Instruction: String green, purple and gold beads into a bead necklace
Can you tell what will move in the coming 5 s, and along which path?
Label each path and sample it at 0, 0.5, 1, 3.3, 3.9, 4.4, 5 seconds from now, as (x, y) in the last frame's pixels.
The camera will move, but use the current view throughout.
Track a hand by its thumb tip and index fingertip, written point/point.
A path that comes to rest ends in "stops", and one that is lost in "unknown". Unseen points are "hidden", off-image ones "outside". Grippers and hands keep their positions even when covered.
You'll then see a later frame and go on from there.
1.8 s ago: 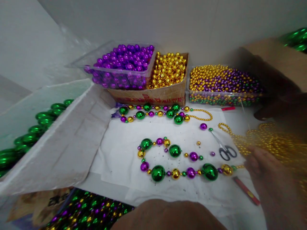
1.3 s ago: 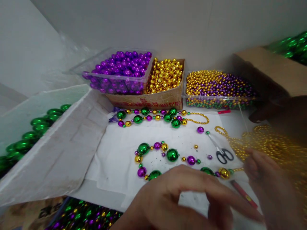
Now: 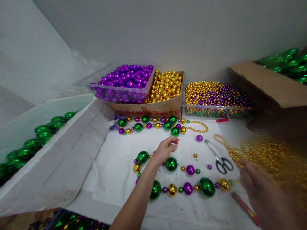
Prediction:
long thin beading needle: hidden hidden hidden hidden (224, 149) (208, 158) (199, 163)
medium gold bead: (183, 130) (183, 130) (183, 130) (184, 129) (189, 127) (186, 135) (184, 135)
large green bead: (175, 132) (176, 132) (176, 131) (185, 139) (180, 139) stops
left hand: (177, 147)/(179, 141) (174, 129)/(172, 126) (180, 133)/(176, 127) (184, 135)/(187, 134) (187, 126)/(190, 123) (183, 134)/(188, 133) (182, 135)/(182, 131)
right hand: (247, 164)/(242, 164) (246, 166)/(241, 163) (248, 166)/(240, 161) (252, 170)/(250, 164) (235, 169)/(230, 163) (222, 178)/(216, 173) (213, 183)/(209, 183)

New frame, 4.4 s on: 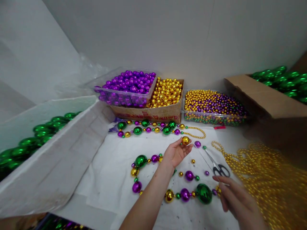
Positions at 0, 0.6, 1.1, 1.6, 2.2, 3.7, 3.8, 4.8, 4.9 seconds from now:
long thin beading needle: (206, 163) (198, 168) (198, 167) (199, 167) (199, 166) (202, 167) (201, 167) (207, 150) (206, 149)
medium gold bead: (185, 141) (184, 140) (184, 141) (183, 140) (184, 141) (190, 145) (190, 145) (209, 154) (209, 151)
left hand: (183, 139)/(187, 139) (182, 140)/(182, 136) (181, 142)/(182, 137) (181, 142)/(181, 137) (183, 142)/(182, 137) (188, 146)/(187, 140) (188, 146)/(188, 140) (204, 144)/(208, 146) (205, 144)/(210, 144)
right hand: (220, 183)/(214, 179) (211, 188)/(207, 189) (211, 187)/(208, 187) (212, 189)/(209, 187) (215, 190)/(211, 188) (212, 186)/(208, 184) (212, 186)/(208, 185) (211, 162)/(211, 166) (211, 158)/(211, 163)

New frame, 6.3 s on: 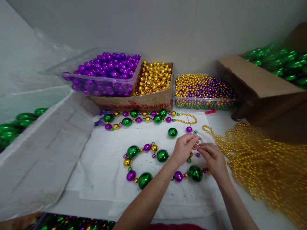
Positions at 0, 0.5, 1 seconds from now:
long thin beading needle: (190, 127) (253, 98) hidden
medium gold bead: (190, 155) (194, 160) hidden
left hand: (199, 138)/(202, 139) (206, 168)/(207, 157) (195, 163)/(193, 161)
right hand: (199, 149)/(198, 150) (222, 142)/(224, 146) unknown

